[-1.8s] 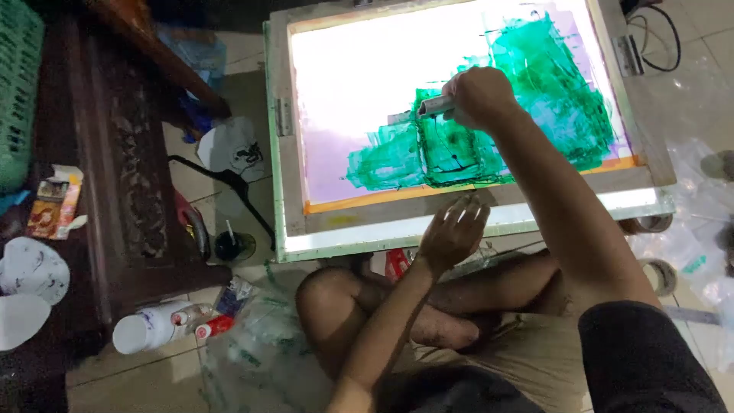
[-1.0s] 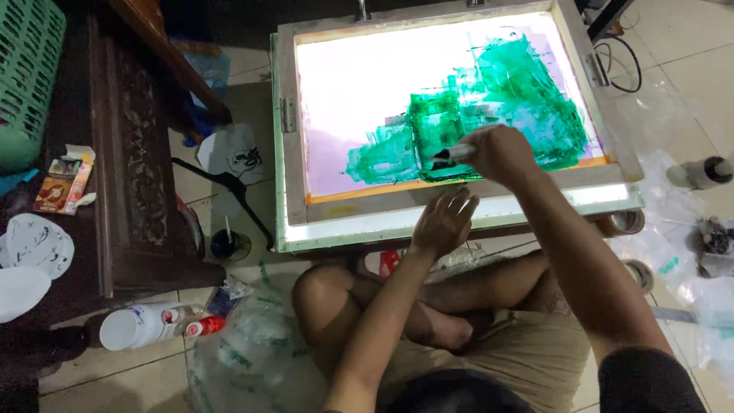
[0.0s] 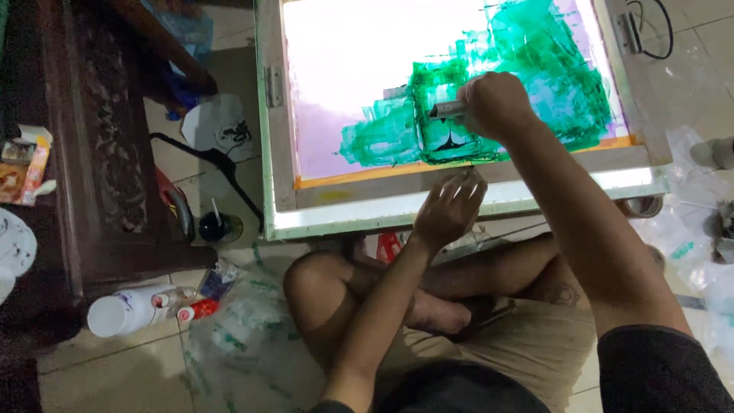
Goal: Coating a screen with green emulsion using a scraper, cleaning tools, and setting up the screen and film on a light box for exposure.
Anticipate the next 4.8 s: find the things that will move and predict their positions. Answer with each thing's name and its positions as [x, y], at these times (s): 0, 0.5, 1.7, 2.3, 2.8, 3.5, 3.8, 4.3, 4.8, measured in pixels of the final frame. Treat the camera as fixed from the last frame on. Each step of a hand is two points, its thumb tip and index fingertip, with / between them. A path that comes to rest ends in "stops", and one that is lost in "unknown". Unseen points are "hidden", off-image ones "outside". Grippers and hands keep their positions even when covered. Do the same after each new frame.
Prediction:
metal-handled squeegee: [450, 109] [458, 150] [436, 72] [440, 142] [471, 156] [528, 134] [573, 162] [733, 242] [674, 214]
left hand: [477, 194]/[481, 179] [477, 197]/[484, 185] [477, 190]/[478, 179] [474, 201]/[483, 184] [477, 203]/[484, 188] [480, 206]/[486, 189] stops
right hand: [462, 116]/[467, 110] [462, 143]/[480, 147] [437, 86]/[448, 69] [448, 135]/[463, 138] [474, 158]/[469, 141] [541, 121]/[529, 129] [579, 162]/[567, 161] [705, 245]/[709, 245] [663, 221]/[661, 224]

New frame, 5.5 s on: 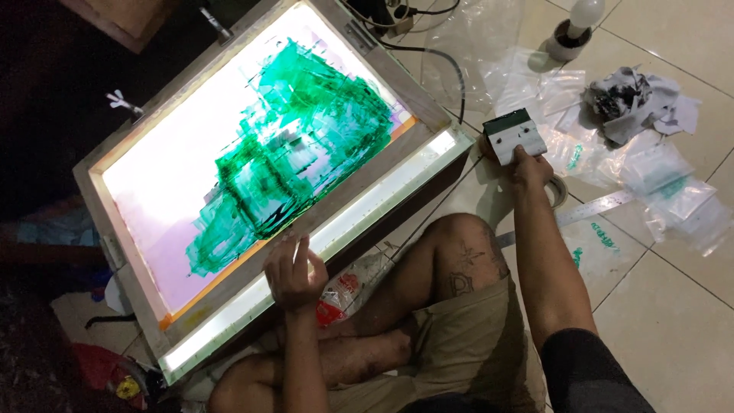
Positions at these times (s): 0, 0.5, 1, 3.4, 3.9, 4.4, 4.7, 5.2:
wood-framed printing screen: [252, 158] [252, 158] [251, 150] [105, 73] [93, 76] [78, 81] [68, 84] [68, 84]
left hand: [306, 249]/[306, 238] [303, 256]/[304, 242] [291, 253]/[294, 242] [112, 139]/[107, 131] unknown
right hand: [516, 145]/[523, 151] [528, 141]/[544, 140] [307, 248]/[300, 246] [286, 247]/[290, 248] [287, 248]/[292, 250] [292, 245]/[297, 250] [303, 229]/[310, 225] [312, 165]/[317, 153]

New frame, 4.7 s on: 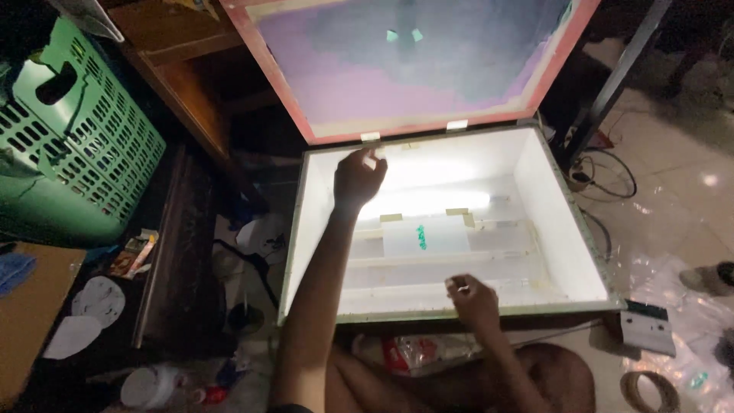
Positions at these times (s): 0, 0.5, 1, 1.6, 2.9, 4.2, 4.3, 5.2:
clear plastic bag with green print: [424, 236] [424, 236] [427, 237] [261, 344] outside outside outside hidden
green cleaning rag: hidden hidden hidden outside outside outside outside [366, 340]
left hand: [382, 158]/[384, 144] [398, 245]/[385, 241] [391, 242]/[389, 243] [254, 364]/[240, 361] outside outside outside outside
right hand: [449, 282]/[452, 283] [472, 240]/[480, 234] [465, 238]/[467, 237] [307, 312]/[306, 309] outside/[228, 405] outside outside [346, 355]/[347, 332]

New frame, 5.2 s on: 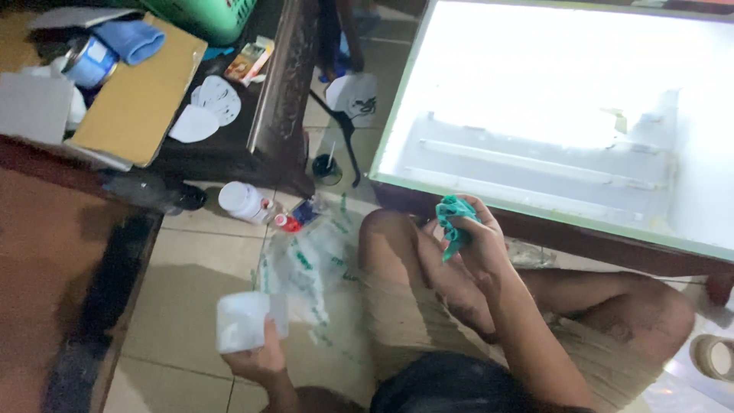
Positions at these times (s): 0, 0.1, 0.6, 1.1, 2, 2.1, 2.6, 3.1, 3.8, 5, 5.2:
green cleaning rag: [454, 220] [475, 218] [595, 229] [579, 217] [585, 216] [584, 216] [576, 213] [582, 216] stops
Unisol solvent bottle: [249, 321] [273, 295] [491, 190] [527, 131] [535, 122] [534, 122] [544, 103] [573, 81] [591, 63] stops
left hand: [268, 317]/[234, 331] [293, 295]/[262, 300] [486, 236]/[473, 169] [527, 140]/[554, 122] [560, 145]/[572, 125] [559, 145]/[572, 126] [574, 123]/[593, 112] [616, 114]/[642, 110] [637, 102]/[660, 100] [639, 97]/[664, 99] [638, 98]/[666, 98]
right hand: [452, 221]/[457, 202] [476, 217]/[479, 198] [590, 237]/[630, 206] [596, 210]/[613, 187] [599, 206]/[637, 176] [598, 208]/[648, 175] [599, 204]/[624, 188] [593, 208]/[627, 193] [601, 204]/[640, 195] [591, 205]/[630, 196] [594, 205]/[630, 195]

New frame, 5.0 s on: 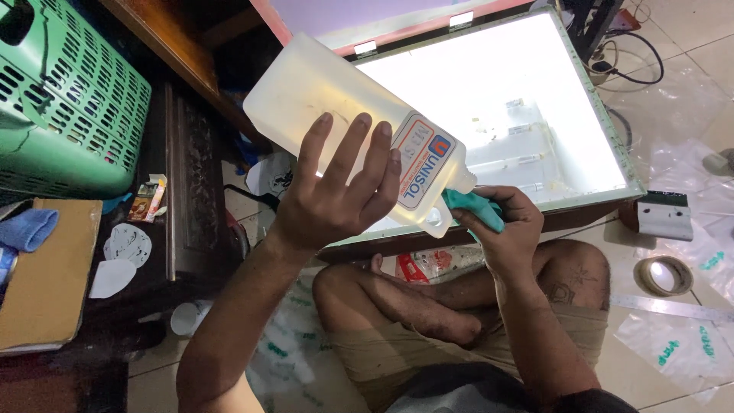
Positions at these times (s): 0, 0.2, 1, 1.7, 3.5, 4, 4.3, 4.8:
wood-framed printing screen: [390, 18] [390, 18] [390, 18] [390, 18] [390, 18] outside outside outside
green cleaning rag: [474, 210] [473, 210] [471, 210] [458, 209] [455, 179] [500, 217] [505, 205] [452, 183]
Unisol solvent bottle: [358, 132] [357, 131] [354, 130] [331, 145] hidden hidden hidden hidden
left hand: [389, 154]/[397, 155] [389, 155]/[397, 154] [387, 153]/[396, 153] [363, 162]/[368, 160] [275, 310]/[267, 315] unknown
right hand: [452, 213]/[477, 194] [454, 213]/[476, 194] [453, 212]/[473, 195] [436, 211]/[459, 194] [443, 188]/[461, 167] [502, 234]/[508, 201] [501, 216]/[511, 203] [443, 191]/[453, 176]

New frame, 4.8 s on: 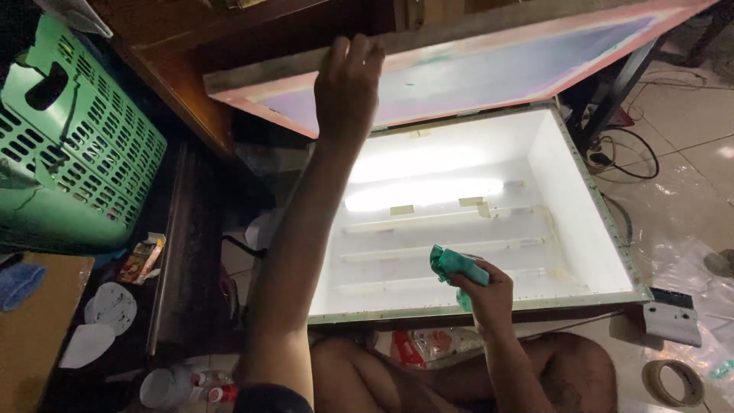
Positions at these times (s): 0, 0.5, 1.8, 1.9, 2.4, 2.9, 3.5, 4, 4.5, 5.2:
wood-framed printing screen: [447, 71] [445, 106] [446, 103] [448, 101] [460, 90] [440, 81] [431, 40] [430, 5] [418, 12] [419, 10]
green cleaning rag: [458, 270] [441, 214] [445, 136] [446, 135] [433, 128] [425, 120] [447, 43] [441, 48] outside outside
left hand: [362, 51]/[374, 49] [382, 117]/[387, 115] [382, 119]/[389, 114] [382, 118]/[389, 113] [378, 111]/[386, 103] [373, 90]/[383, 75] [360, 18]/outside outside outside outside
right hand: [447, 278]/[458, 262] [421, 212]/[440, 204] [420, 125]/[444, 122] [419, 120]/[447, 118] [417, 117]/[437, 127] [410, 107]/[429, 122] [431, 41]/[455, 29] [433, 46]/[443, 55] outside outside

